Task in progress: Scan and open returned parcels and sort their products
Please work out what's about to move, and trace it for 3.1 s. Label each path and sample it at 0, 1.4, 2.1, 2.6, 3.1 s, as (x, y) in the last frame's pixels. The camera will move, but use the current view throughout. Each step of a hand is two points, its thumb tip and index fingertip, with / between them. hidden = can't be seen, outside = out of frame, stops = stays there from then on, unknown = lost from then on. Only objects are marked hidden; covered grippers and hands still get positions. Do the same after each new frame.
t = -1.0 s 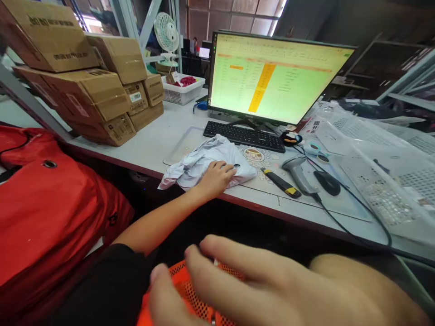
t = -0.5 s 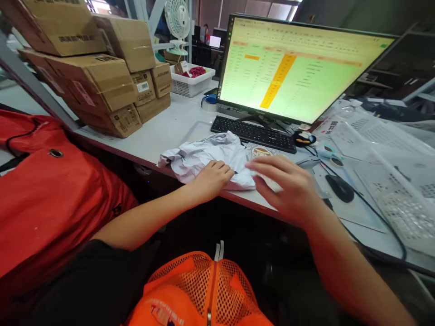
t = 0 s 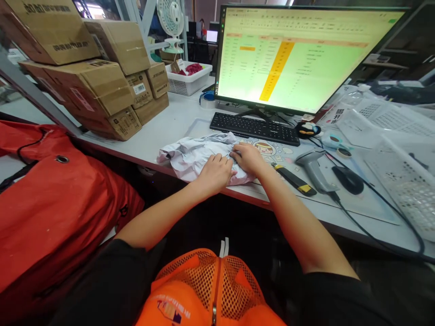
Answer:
white plastic mailer bag: (204, 158) (199, 158) (204, 167) (202, 159) (198, 165)
dark product in shiny wrap: hidden hidden (228, 170) (220, 166) (200, 172)
left hand: (234, 171)/(227, 167) (221, 179)/(219, 179) (217, 187)/(218, 189) (222, 194)/(219, 194) (179, 177)/(175, 167)
right hand: (232, 153)/(231, 154) (230, 169)/(227, 160) (235, 167)/(229, 159) (223, 140)/(218, 139) (217, 154)/(211, 149)

